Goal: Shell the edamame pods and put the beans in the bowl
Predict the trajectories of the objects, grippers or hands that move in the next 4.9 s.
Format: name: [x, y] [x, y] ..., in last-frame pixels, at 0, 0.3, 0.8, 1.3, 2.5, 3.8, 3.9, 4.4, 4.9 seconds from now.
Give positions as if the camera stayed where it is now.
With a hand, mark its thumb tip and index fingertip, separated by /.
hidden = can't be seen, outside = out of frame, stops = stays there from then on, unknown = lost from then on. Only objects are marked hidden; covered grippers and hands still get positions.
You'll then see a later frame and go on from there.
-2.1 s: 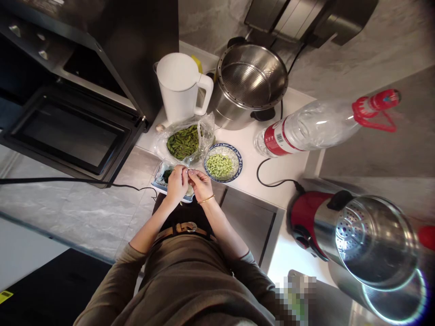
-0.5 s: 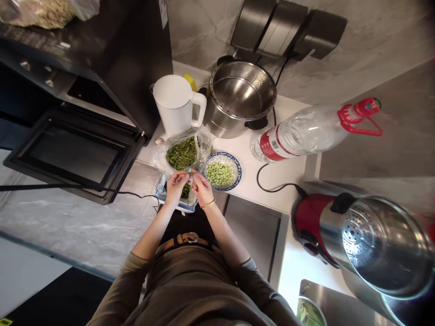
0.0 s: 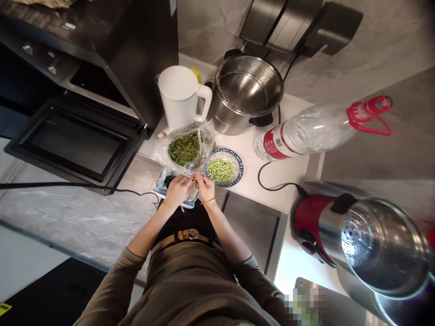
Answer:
left hand: [193, 181]/[191, 185] [194, 183]/[194, 191] [189, 182]/[188, 189] [187, 183]/[187, 187] [185, 179]/[186, 187] [185, 182]/[187, 184] [186, 183]/[187, 185] [187, 183]/[189, 186] [183, 178]/[185, 182]
right hand: [197, 172]/[191, 178] [198, 174]/[192, 178] [201, 175]/[195, 177] [190, 177]/[186, 179] [189, 174]/[183, 177] [190, 178]/[187, 182] [190, 179]/[192, 185] [192, 179]/[194, 186] [188, 181]/[189, 183]

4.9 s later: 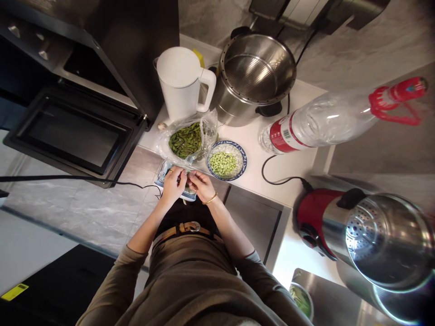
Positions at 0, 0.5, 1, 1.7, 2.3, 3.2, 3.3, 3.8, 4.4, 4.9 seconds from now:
green edamame pod: hidden hidden hidden hidden hidden [179, 148] [188, 155] [191, 169] [193, 174] [189, 174]
left hand: [184, 172]/[186, 176] [187, 175]/[191, 171] [189, 179]/[191, 177] [186, 178]/[186, 181] [181, 176]/[181, 179] [182, 148]/[183, 146] [187, 156]/[188, 153] [191, 173]/[190, 173] [192, 176]/[197, 183] [187, 175]/[185, 187]
right hand: [189, 175]/[190, 177] [192, 173]/[191, 174] [188, 176]/[190, 176] [187, 177]/[188, 174] [220, 164]/[216, 161] [212, 160]/[209, 159] [203, 159]/[199, 160] [193, 164]/[189, 169] [197, 169]/[189, 172] [192, 169]/[189, 173]

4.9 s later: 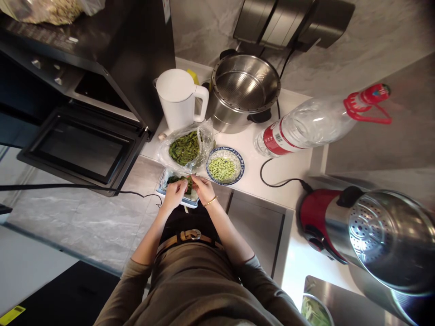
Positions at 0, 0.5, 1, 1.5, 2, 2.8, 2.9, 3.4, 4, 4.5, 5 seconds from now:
green edamame pod: [189, 179] [184, 187] hidden hidden hidden hidden hidden hidden hidden hidden hidden
green edamame pod: hidden hidden hidden [195, 161] [194, 172] [192, 178] [192, 178] [190, 176] [194, 176] [194, 182] [191, 182]
left hand: [187, 180]/[186, 192] [185, 185]/[184, 189] [174, 153]/[178, 156] [191, 162]/[192, 159] [191, 174]/[193, 171] [191, 181]/[192, 185] [188, 180]/[192, 185] [191, 180]/[193, 186] [188, 176]/[193, 181] [193, 185]/[193, 190] [191, 186]/[188, 191]
right hand: [192, 174]/[189, 179] [203, 172]/[198, 175] [205, 172]/[203, 171] [200, 167]/[195, 169] [199, 170]/[197, 172] [194, 173]/[190, 179] [195, 173]/[189, 179] [194, 173]/[189, 177] [197, 177]/[188, 180] [196, 175]/[190, 178] [187, 178]/[188, 180]

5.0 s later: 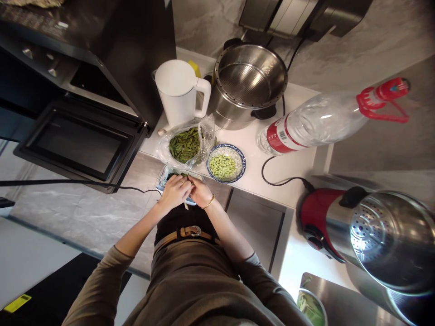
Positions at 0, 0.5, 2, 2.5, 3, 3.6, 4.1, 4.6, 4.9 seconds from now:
green edamame pod: [190, 180] [187, 177] [191, 178] [189, 178] [191, 174] [190, 176] [188, 176] [185, 175] [180, 180]
handful of shelled beans: hidden hidden hidden hidden hidden hidden hidden [193, 186] [204, 178]
left hand: [190, 185]/[187, 189] [185, 181]/[185, 180] [189, 180]/[191, 185] [186, 171]/[183, 183] [189, 178]/[191, 178] [188, 177]/[188, 183] [186, 177]/[184, 187] [180, 176]/[182, 179] [181, 179]/[178, 182]
right hand: [187, 176]/[188, 178] [188, 172]/[191, 183] [192, 175]/[191, 182] [192, 175]/[190, 184] [197, 169]/[196, 178] [191, 176]/[193, 185] [190, 177]/[190, 184] [191, 178]/[189, 180] [210, 168]/[203, 166]

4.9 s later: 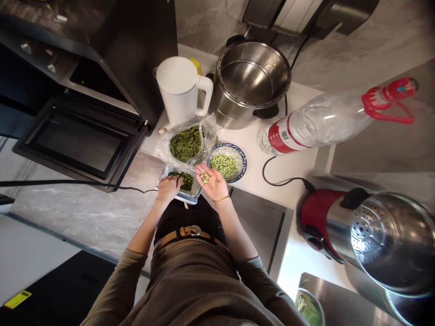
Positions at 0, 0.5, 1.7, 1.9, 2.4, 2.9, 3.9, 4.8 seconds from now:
left hand: [181, 178]/[178, 181] [176, 147]/[181, 149] [196, 178]/[195, 178] [195, 177]/[193, 181] [192, 175]/[193, 184] [184, 172]/[188, 180] [188, 182]/[188, 188] [189, 182]/[190, 184]
right hand: [211, 167]/[204, 165] [206, 169]/[203, 165] [198, 169]/[203, 183] [198, 168]/[202, 184] [197, 172]/[196, 182] [188, 176]/[188, 184] [184, 173]/[192, 183] [193, 170]/[195, 178]

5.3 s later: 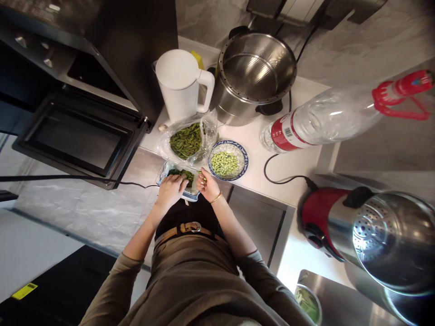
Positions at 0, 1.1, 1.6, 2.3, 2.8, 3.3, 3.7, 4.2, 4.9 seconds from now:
green edamame pod: hidden [188, 178] [187, 177] [192, 182] [190, 180] [190, 182] [189, 184] [187, 184] [188, 189]
left hand: [187, 181]/[187, 178] [187, 179]/[187, 187] [186, 176]/[185, 185] [190, 184]/[190, 189] [190, 186]/[190, 188] [190, 187]/[190, 185] [187, 188]/[189, 186] [187, 188]/[188, 185] [186, 192]/[185, 195]
right hand: [200, 166]/[203, 178] [189, 177]/[187, 185] [189, 178]/[190, 187] [191, 184]/[194, 191] [196, 176]/[198, 190] [195, 177]/[195, 191] [194, 179]/[197, 191] [193, 179]/[197, 192] [190, 182]/[196, 195]

